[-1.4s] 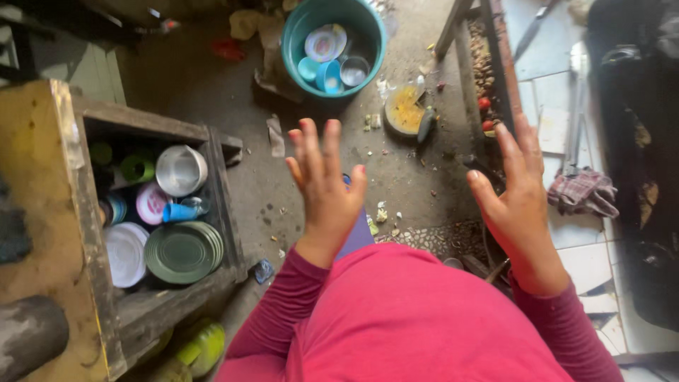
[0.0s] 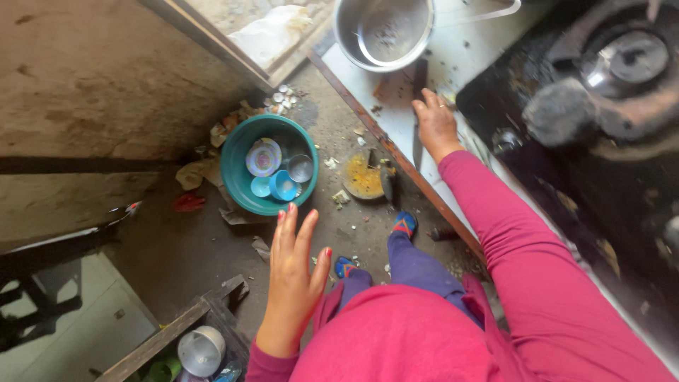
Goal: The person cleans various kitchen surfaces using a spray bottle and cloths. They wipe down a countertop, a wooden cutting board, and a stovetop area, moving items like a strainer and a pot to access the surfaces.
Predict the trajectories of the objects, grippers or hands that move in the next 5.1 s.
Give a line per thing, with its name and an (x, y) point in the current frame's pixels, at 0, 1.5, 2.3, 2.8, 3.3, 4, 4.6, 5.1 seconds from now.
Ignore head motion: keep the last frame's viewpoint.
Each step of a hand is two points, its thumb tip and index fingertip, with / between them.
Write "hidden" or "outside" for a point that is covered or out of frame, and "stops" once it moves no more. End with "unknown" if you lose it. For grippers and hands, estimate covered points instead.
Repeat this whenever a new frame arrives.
metal tongs: hidden hidden (478, 187) (476, 202) (317, 188) (294, 164) (314, 162) (314, 162)
purple checked cloth: (545, 258) (545, 258) (545, 258) (545, 258) hidden hidden (539, 251) (572, 280)
left hand: (326, 252)/(312, 215) (255, 189)/(254, 166) (355, 200)/(367, 173) (374, 197)/(385, 170) (294, 211)/(286, 186) (248, 209)/(246, 188) (369, 216)/(382, 197) (447, 229)/(458, 201)
right hand: (424, 116)/(416, 105) (312, 173)/(313, 169) (492, 240)/(507, 236) (487, 252)/(477, 248) (331, 208)/(335, 206) (312, 190)/(312, 186) (522, 241)/(551, 245) (551, 274)/(575, 271)

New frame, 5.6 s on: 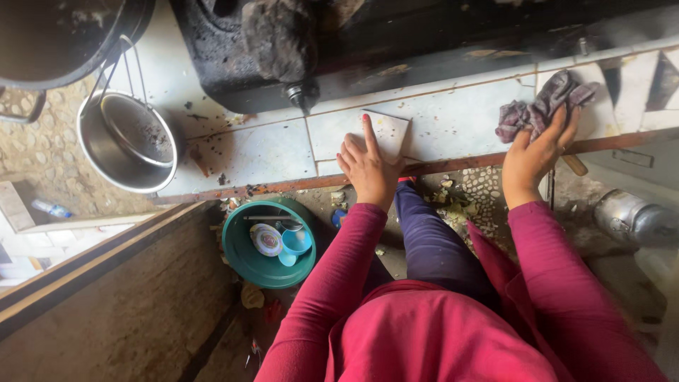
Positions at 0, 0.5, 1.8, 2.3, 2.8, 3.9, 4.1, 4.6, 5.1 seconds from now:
purple checked cloth: (545, 106) (293, 124) (307, 134) outside (584, 106) (445, 100) (322, 114) (172, 127) (213, 69)
square white tile: (380, 136) (231, 246) (215, 244) (334, 202) (605, 118) hidden hidden hidden hidden
steel pot: (127, 142) (127, 142) (127, 142) (127, 142) (127, 142) (127, 142) (131, 134) (44, 211) (75, 246)
wire-handled mesh strainer: (138, 129) (138, 129) (138, 129) (138, 129) (138, 129) (138, 129) (139, 125) (54, 200) (83, 235)
left hand: (404, 160)/(361, 117) (219, 262)/(244, 237) (220, 251)/(196, 246) (338, 217)/(313, 187) (563, 163)/(582, 79) (195, 177)/(191, 180) (166, 165)/(157, 167) (107, 241)/(98, 232) (131, 273)/(123, 264)
right hand: (531, 129)/(562, 104) (296, 144)/(301, 112) (323, 145)/(304, 133) (678, 137)/outside (504, 128)/(502, 115) (424, 119)/(443, 88) (325, 132)/(330, 103) (205, 144)/(182, 131) (220, 64)/(217, 53)

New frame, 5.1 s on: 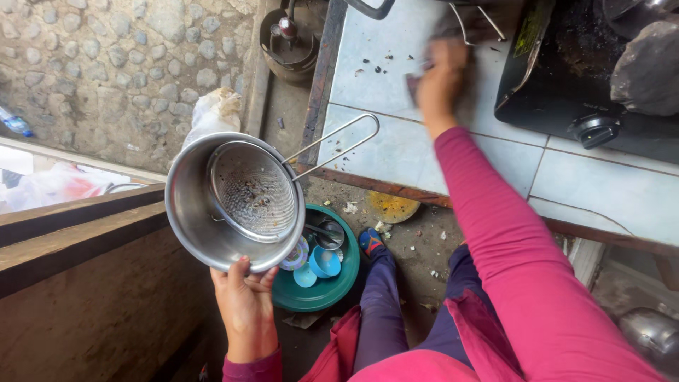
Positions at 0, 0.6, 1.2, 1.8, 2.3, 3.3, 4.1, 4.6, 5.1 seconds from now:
purple checked cloth: (446, 69) (461, 33) (357, 132) (408, 209) (646, 174) outside (427, 182) (666, 191) (452, 142)
steel pot: (234, 202) (225, 214) (205, 222) (336, 106) (364, 91) stops
wire-handled mesh strainer: (253, 192) (240, 201) (222, 210) (351, 102) (377, 78) (377, 78) (377, 78) (377, 78) (371, 73)
left hand: (241, 258)/(225, 242) (236, 270)/(221, 253) (217, 278)/(201, 264) (313, 161)/(298, 141) (350, 145)/(344, 139) (534, 143)/(526, 140) (570, 145)/(564, 141) (587, 151)/(576, 143) (344, 134)/(315, 131)
right hand: (431, 66)/(427, 54) (454, 33)/(482, 14) (370, 138)/(363, 114) (431, 220)/(419, 196) (583, 164)/(609, 160) (651, 227)/outside (449, 204)/(442, 193) (675, 193)/outside (446, 172)/(450, 151)

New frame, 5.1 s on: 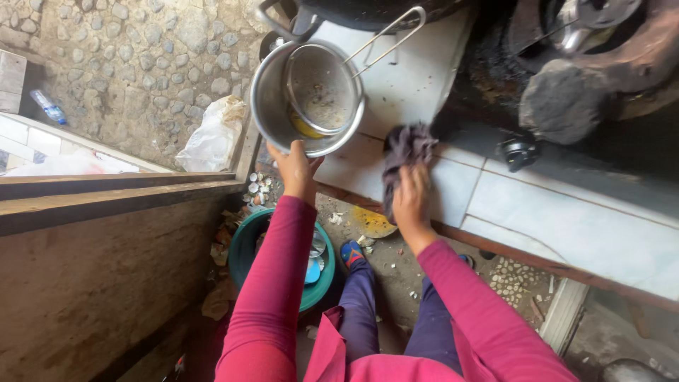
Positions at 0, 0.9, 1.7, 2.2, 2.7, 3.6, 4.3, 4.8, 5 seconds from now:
purple checked cloth: (407, 159) (338, 73) (534, 226) (636, 238) outside outside outside stops
steel pot: (308, 98) (235, 149) (321, 107) (330, 86) (330, 86) hidden hidden hidden hidden
wire-handled mesh strainer: (321, 88) (250, 142) (333, 97) (338, 84) (338, 84) hidden hidden hidden hidden
left hand: (298, 141)/(278, 136) (233, 194)/(222, 179) (309, 153)/(300, 135) (399, 177)/(392, 166) (584, 226)/(578, 207) outside outside outside outside
right hand: (401, 187)/(405, 167) (329, 109)/(324, 99) (508, 239)/(525, 217) (609, 242)/(621, 229) outside outside outside outside outside

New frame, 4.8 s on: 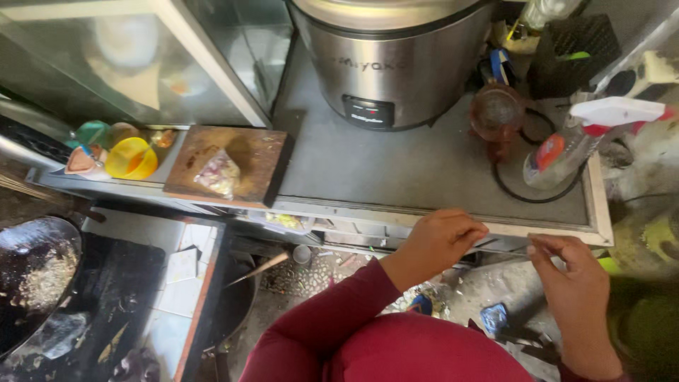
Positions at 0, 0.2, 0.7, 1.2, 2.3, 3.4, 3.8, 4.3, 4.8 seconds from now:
spray bottle with white and red trigger: (568, 146) (568, 146) (596, 134) (612, 150) (331, 242) (281, 236) (277, 197) (313, 234) (375, 243)
left hand: (483, 235)/(483, 229) (511, 214)/(488, 156) (606, 144)/(572, 98) (612, 168)/(593, 129) (330, 224)/(323, 199) (276, 217)/(268, 194) (264, 161)/(259, 161) (326, 221)/(324, 205) (385, 242)/(391, 222)
right hand: (531, 249)/(537, 236) (537, 229)/(544, 211) (585, 240)/(584, 228) (558, 193)/(608, 166) (418, 223)/(411, 190) (360, 271)/(367, 241) (368, 274)/(375, 245) (377, 277)/(385, 245) (414, 289)/(428, 267)

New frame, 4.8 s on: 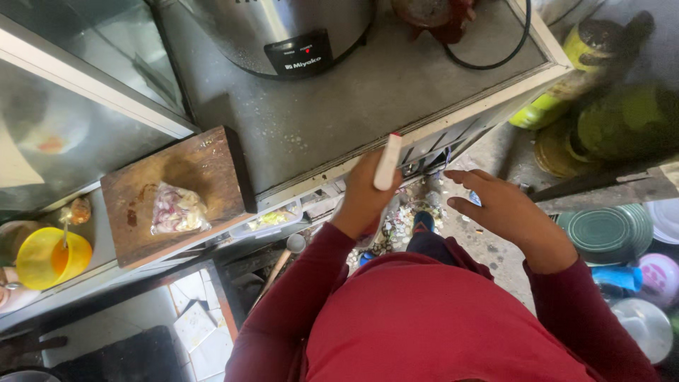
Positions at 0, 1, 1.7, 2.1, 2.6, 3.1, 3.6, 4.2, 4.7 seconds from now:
spray bottle with white and red trigger: (380, 186) (371, 204) (391, 214) (430, 208) (501, 174) (560, 142) (572, 148) (459, 109) (461, 149)
brown jug with strainer top: (430, 13) (430, 13) (430, 13) (430, 13) (430, 13) (430, 13) (421, 6) (336, 103) (382, 42)
left hand: (398, 176)/(391, 155) (374, 242)/(331, 199) (397, 241)/(385, 214) (429, 238)/(418, 206) (495, 205)/(474, 170) (470, 56)/(437, 40) (436, 45)/(420, 35) (351, 160)/(338, 148) (373, 99)/(364, 79)
right hand: (452, 202)/(449, 175) (352, 209)/(343, 168) (370, 195)/(369, 176) (418, 185)/(420, 158) (490, 146)/(491, 129) (552, 110)/(557, 88) (549, 128)/(555, 96) (435, 70)/(433, 56) (434, 120)/(434, 97)

